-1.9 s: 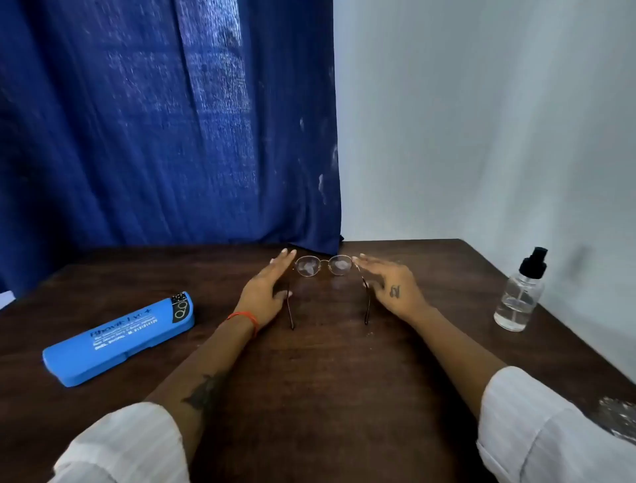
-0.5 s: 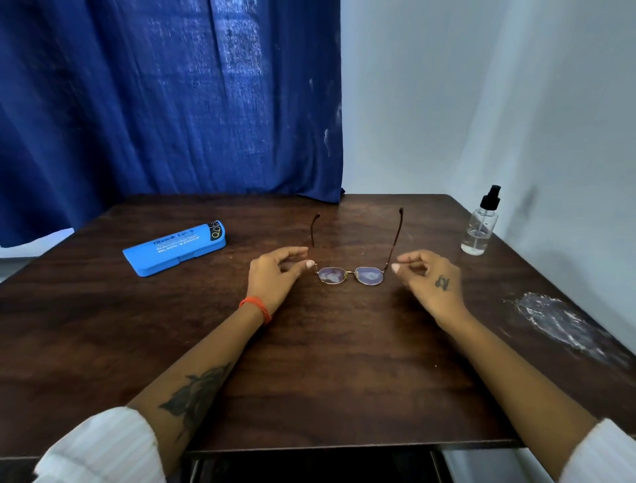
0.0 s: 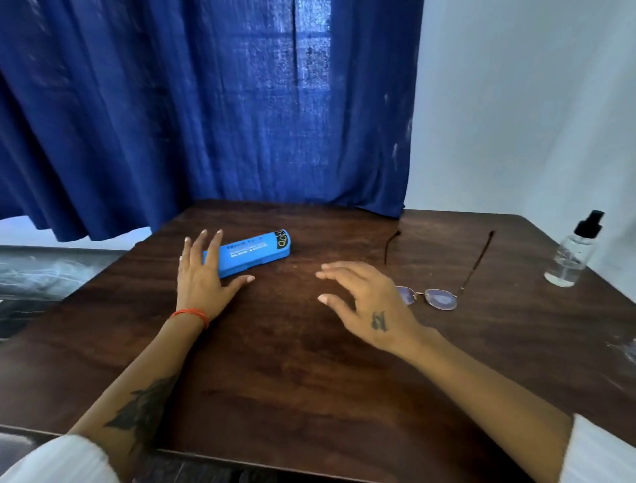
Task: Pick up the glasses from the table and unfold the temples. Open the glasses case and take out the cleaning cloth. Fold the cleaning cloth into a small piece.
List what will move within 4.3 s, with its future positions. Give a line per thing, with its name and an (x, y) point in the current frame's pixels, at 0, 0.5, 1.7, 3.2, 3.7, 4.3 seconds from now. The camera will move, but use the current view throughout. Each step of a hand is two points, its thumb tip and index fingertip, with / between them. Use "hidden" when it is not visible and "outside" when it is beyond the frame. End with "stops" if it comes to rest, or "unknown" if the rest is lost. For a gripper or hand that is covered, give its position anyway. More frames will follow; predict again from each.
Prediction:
blue plastic glasses case: (248, 253) (251, 256) (276, 290) (281, 293) stops
yellow cleaning cloth: hidden hidden (280, 291) (375, 359) (367, 363) (381, 359)
left hand: (250, 277)/(217, 233) (245, 276)/(228, 245) (267, 322)/(242, 252) (372, 356)/(375, 328) (354, 337)/(357, 325) (378, 316)/(378, 316)
right hand: (322, 296)/(318, 274) (253, 279)/(247, 238) (269, 262)/(267, 256) (365, 332)/(370, 329) (367, 380)/(369, 334) (392, 306)/(384, 308)

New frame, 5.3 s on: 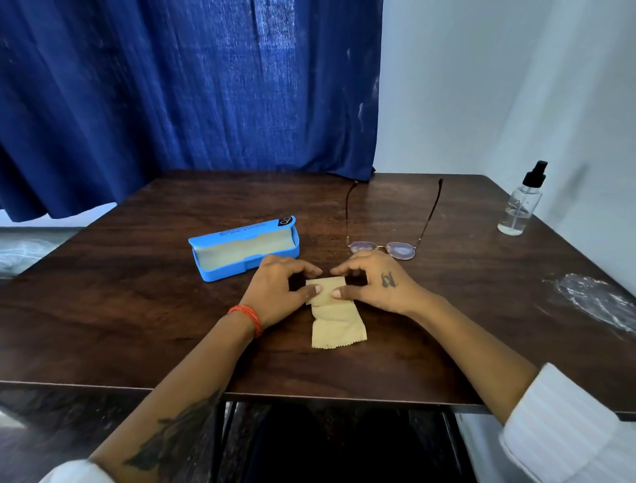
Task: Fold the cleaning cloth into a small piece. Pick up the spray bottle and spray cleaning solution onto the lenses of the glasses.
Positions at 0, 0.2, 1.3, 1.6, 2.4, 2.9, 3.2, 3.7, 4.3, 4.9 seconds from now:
thin metal-framed glasses: (382, 248) (382, 248) (382, 248) (382, 248) (382, 248) (382, 248) (382, 248) (385, 243) (386, 209) (390, 199)
yellow cleaning cloth: (336, 314) (332, 304) (348, 290) (346, 294) (362, 284) stops
clear spray bottle with black nozzle: (522, 201) (522, 201) (522, 201) (522, 201) (522, 201) (522, 201) (520, 200) (518, 197) (436, 221) (403, 239)
left hand: (319, 287)/(323, 270) (316, 276)/(324, 258) (328, 286)/(340, 279) (336, 282)/(342, 272) (355, 286)/(362, 280) (369, 250)/(341, 199) (358, 248)/(351, 205) (351, 241)/(356, 222) (353, 210)/(356, 193) (355, 203)/(358, 186)
right hand: (331, 294)/(328, 274) (337, 281)/(337, 272) (372, 277)/(355, 279) (351, 285)/(347, 274) (405, 298)/(377, 296) (453, 214)/(454, 182) (497, 181)/(536, 144) (510, 194)/(542, 152) (425, 200)/(450, 158) (384, 229)/(389, 191)

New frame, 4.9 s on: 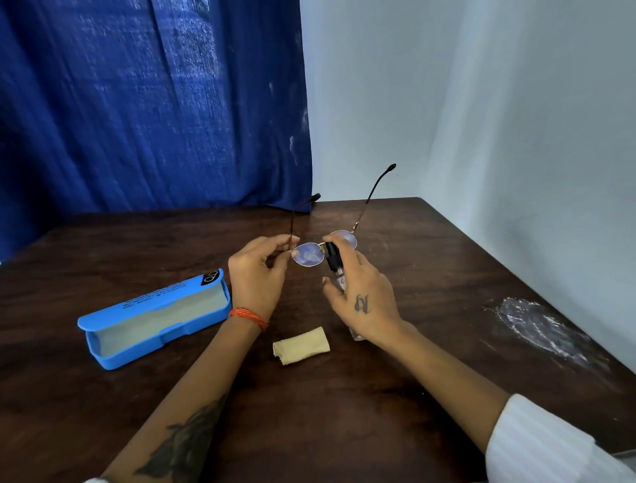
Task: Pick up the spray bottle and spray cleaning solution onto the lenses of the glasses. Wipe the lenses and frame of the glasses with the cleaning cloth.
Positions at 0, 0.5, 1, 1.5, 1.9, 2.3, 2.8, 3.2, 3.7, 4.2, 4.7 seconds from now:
thin metal-framed glasses: (325, 246) (327, 246) (326, 248) (326, 247) (327, 248) (326, 247) (323, 256) (321, 263) (317, 279) (323, 285) (321, 276)
yellow cleaning cloth: (301, 346) (301, 346) (301, 346) (301, 346) (301, 346) (301, 346) (301, 346) (301, 346) (323, 296) (302, 292) (299, 273)
clear spray bottle with black nozzle: (345, 287) (347, 287) (380, 278) (402, 259) (389, 273) (406, 253) (410, 257) stops
left hand: (289, 250)/(290, 232) (291, 251)/(292, 232) (291, 251)/(291, 233) (290, 251)/(288, 233) (291, 252)/(290, 234) (289, 250)/(289, 233) (291, 257)/(290, 239) (288, 261)/(288, 245) (289, 277)/(288, 258) (286, 290)/(287, 270) (282, 283)/(290, 265)
right hand: (324, 277)/(324, 236) (323, 275)/(326, 235) (359, 261)/(366, 225) (381, 240)/(399, 205) (367, 256)/(370, 226) (383, 232)/(414, 200) (382, 249)/(422, 204) (304, 322)/(294, 311) (319, 300)/(314, 285) (307, 309)/(298, 294) (304, 297)/(297, 282)

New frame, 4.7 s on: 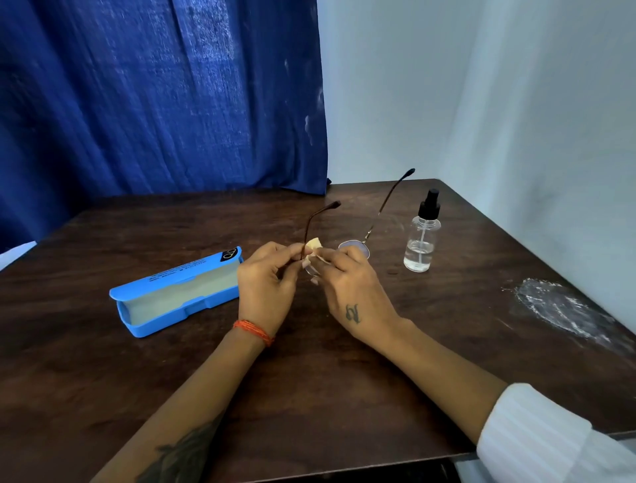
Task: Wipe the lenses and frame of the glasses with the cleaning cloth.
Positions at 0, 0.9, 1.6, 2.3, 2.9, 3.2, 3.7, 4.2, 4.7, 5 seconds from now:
yellow cleaning cloth: (314, 251) (317, 264) (312, 253) (316, 248) (331, 261) (378, 230) (371, 237) (364, 241) (366, 245) (361, 247)
left hand: (297, 259)/(306, 242) (301, 258)/(307, 240) (297, 258)/(304, 242) (301, 261)/(306, 244) (292, 255)/(298, 237) (286, 252)/(290, 234) (295, 253)/(294, 234) (325, 255)/(272, 233) (350, 266)/(311, 234) (332, 261)/(321, 244)
right hand: (319, 274)/(312, 259) (320, 275)/(312, 264) (318, 267)/(308, 256) (319, 268)/(311, 253) (334, 267)/(332, 257) (370, 232)/(388, 210) (369, 231)/(377, 213) (371, 229)/(364, 235) (375, 230)/(368, 239) (369, 232)/(362, 242)

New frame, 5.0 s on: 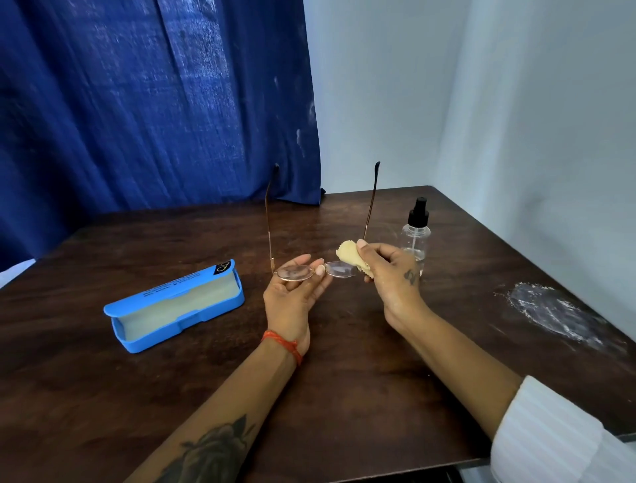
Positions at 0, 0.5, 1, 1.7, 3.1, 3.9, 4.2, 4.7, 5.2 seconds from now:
thin metal-framed glasses: (318, 270) (302, 267) (297, 268) (296, 268) (296, 268) (296, 267) (296, 267) (298, 267) (290, 262)
yellow cleaning cloth: (353, 256) (339, 263) (325, 274) (324, 271) (321, 272) (317, 268) (312, 274) (313, 266) (323, 266)
left hand: (323, 271)/(313, 255) (305, 265)/(302, 256) (300, 264)/(298, 258) (298, 266)/(294, 257) (298, 269)/(290, 259) (299, 266)/(294, 255) (299, 264)/(294, 255) (300, 264)/(294, 255) (294, 259)/(293, 255)
right hand: (359, 242)/(353, 251) (336, 258)/(342, 255) (349, 287)/(327, 277) (350, 288)/(330, 278) (346, 296)/(327, 281) (336, 293)/(319, 275) (324, 288)/(309, 271) (309, 290)/(309, 266) (328, 276)/(320, 266)

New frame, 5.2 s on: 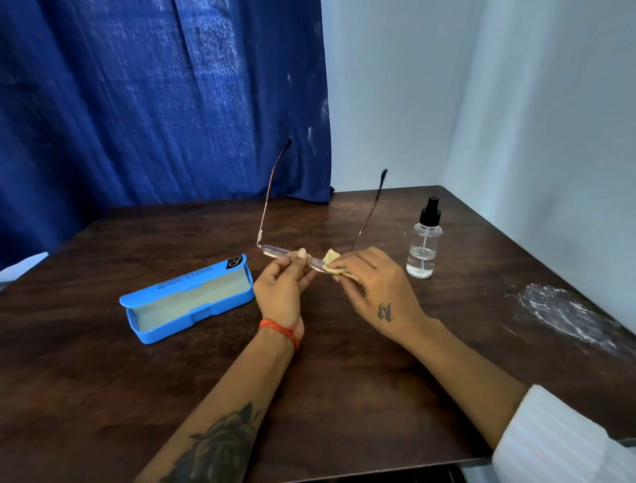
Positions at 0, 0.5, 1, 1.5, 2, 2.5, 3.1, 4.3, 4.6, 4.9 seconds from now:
thin metal-framed glasses: (301, 258) (316, 251) (313, 252) stops
yellow cleaning cloth: (335, 263) (372, 245) (327, 262) (335, 252) (337, 269) (325, 277) (325, 259) (338, 272) (327, 258) (330, 280)
left hand: (305, 256)/(304, 251) (316, 254)/(316, 254) (313, 257)/(317, 260) stops
right hand: (339, 273)/(332, 263) (375, 241)/(371, 226) (340, 273)/(325, 275) (344, 263)/(336, 238) (361, 273)/(338, 272) (342, 278)/(319, 274) (342, 267)/(322, 254) (360, 274)/(338, 271) (350, 266)/(329, 254) (345, 279)/(328, 281)

